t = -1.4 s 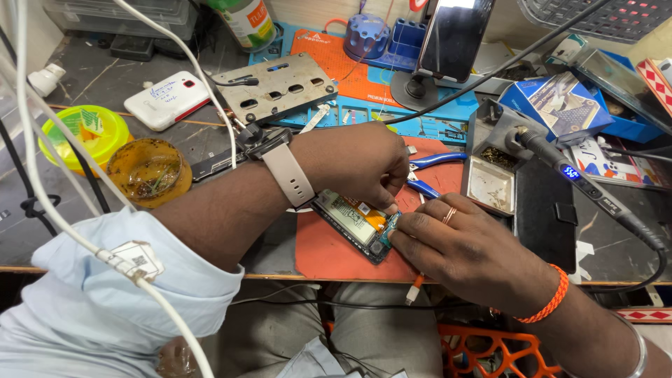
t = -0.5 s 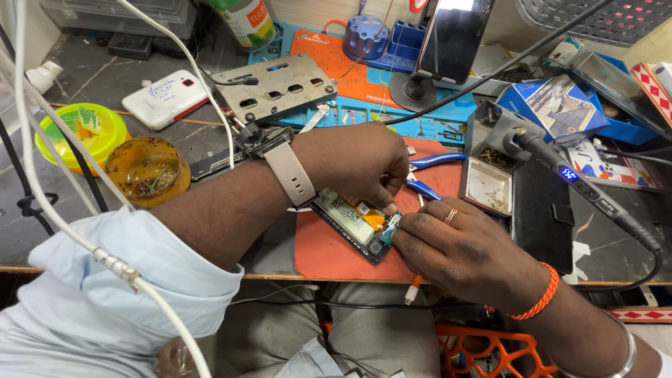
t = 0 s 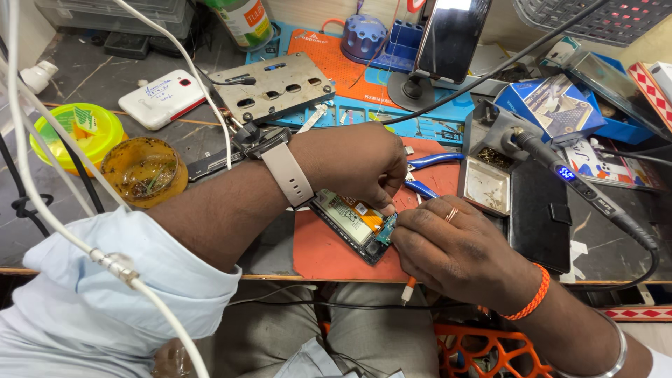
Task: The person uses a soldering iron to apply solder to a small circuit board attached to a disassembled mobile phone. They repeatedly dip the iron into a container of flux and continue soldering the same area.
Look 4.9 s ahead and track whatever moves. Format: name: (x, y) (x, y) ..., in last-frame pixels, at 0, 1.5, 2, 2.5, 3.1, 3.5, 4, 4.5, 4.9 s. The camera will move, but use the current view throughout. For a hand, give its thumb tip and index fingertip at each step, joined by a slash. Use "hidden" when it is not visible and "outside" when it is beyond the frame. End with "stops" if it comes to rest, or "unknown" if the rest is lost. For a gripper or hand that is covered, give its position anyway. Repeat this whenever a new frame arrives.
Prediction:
grey digital soldering iron: (571, 176) (571, 176) (571, 176) (571, 176) (583, 180) (624, 200) (526, 248) (513, 261) (536, 241)
small teal circuit board: (386, 229) (395, 189) (393, 190) (393, 197) (394, 204) (391, 214) (395, 210) stops
left hand: (383, 220)/(376, 196) (385, 174)/(385, 178) (385, 175)/(385, 176) (380, 181)/(381, 179) (379, 187)/(378, 185) (381, 200)/(377, 194) (388, 199)/(369, 191) (392, 196)/(384, 187) (382, 197)/(381, 194)
right hand: (398, 249)/(396, 235) (410, 207)/(414, 190) (405, 207)/(411, 189) (428, 225)/(444, 204) (555, 175)/(582, 156) (623, 219)/(631, 203) (511, 251)/(541, 231) (493, 250)/(528, 239) (504, 236)/(528, 211)

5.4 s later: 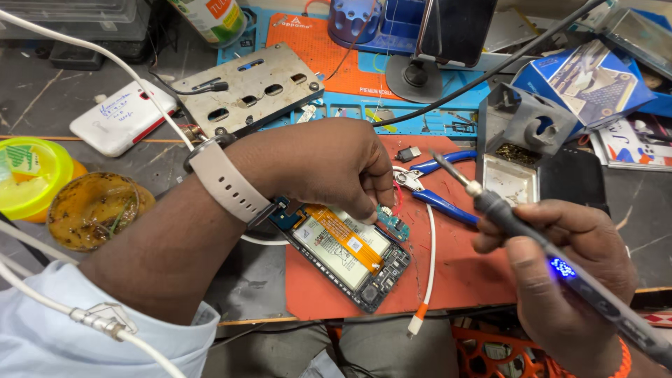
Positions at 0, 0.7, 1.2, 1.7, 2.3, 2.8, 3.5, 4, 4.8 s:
grey digital soldering iron: (554, 261) (543, 260) (537, 254) (532, 253) (528, 255) (545, 258) (537, 257) (537, 255) (529, 255)
small teal circuit board: (392, 224) (396, 227) (401, 229) stops
left hand: (363, 222)/(380, 207) (373, 231)/(380, 217) (377, 230)/(378, 221) (377, 235)/(381, 222) (374, 232)/(381, 222) (374, 229)/(391, 213) (381, 229)/(395, 216) stops
right hand: (519, 245)/(531, 215) (522, 265)/(508, 243) (518, 255)/(501, 241) (512, 253)/(496, 239) (507, 255)/(491, 244) (526, 264)/(509, 241) (516, 258)/(499, 241) (511, 256)/(497, 240) (503, 258)/(492, 242)

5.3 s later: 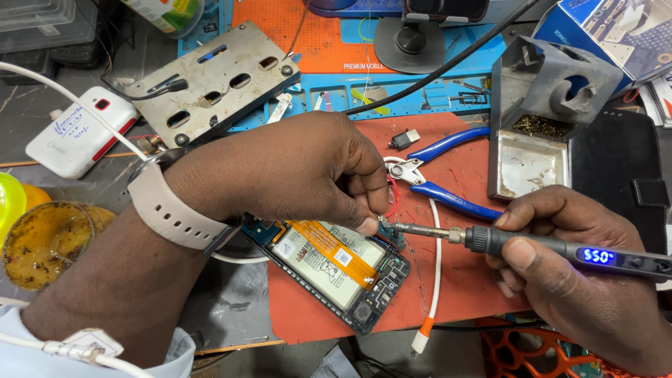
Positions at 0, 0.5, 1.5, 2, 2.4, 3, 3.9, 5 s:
grey digital soldering iron: (547, 248) (553, 247) (549, 246) (555, 250) (552, 250) (565, 259) (555, 253) (579, 241)
right hand: (519, 247)/(504, 227) (526, 243)/(510, 227) (522, 246)/(507, 229) (526, 248)/(510, 228) (520, 248)/(507, 228) (527, 267)/(523, 236) (514, 252)/(516, 228) (556, 232)/(538, 219)

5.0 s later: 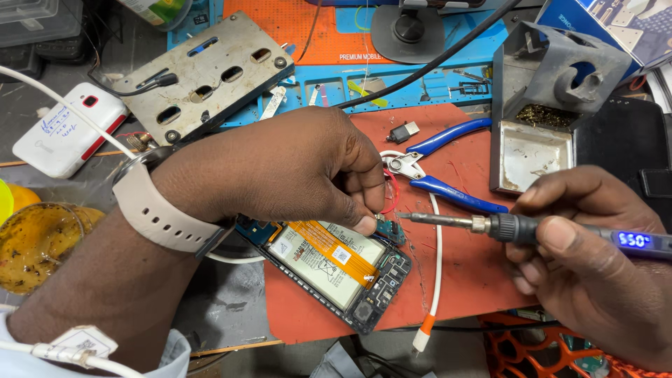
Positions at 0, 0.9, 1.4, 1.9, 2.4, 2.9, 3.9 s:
grey digital soldering iron: (578, 233) (560, 254) (554, 254) (562, 254) (556, 253) (553, 263) (558, 259)
right hand: (554, 225)/(535, 211) (519, 244)/(518, 241) (509, 249)/(513, 240) (521, 247)/(519, 236) (511, 249)/(514, 236) (505, 259)/(510, 242) (511, 266)/(510, 236)

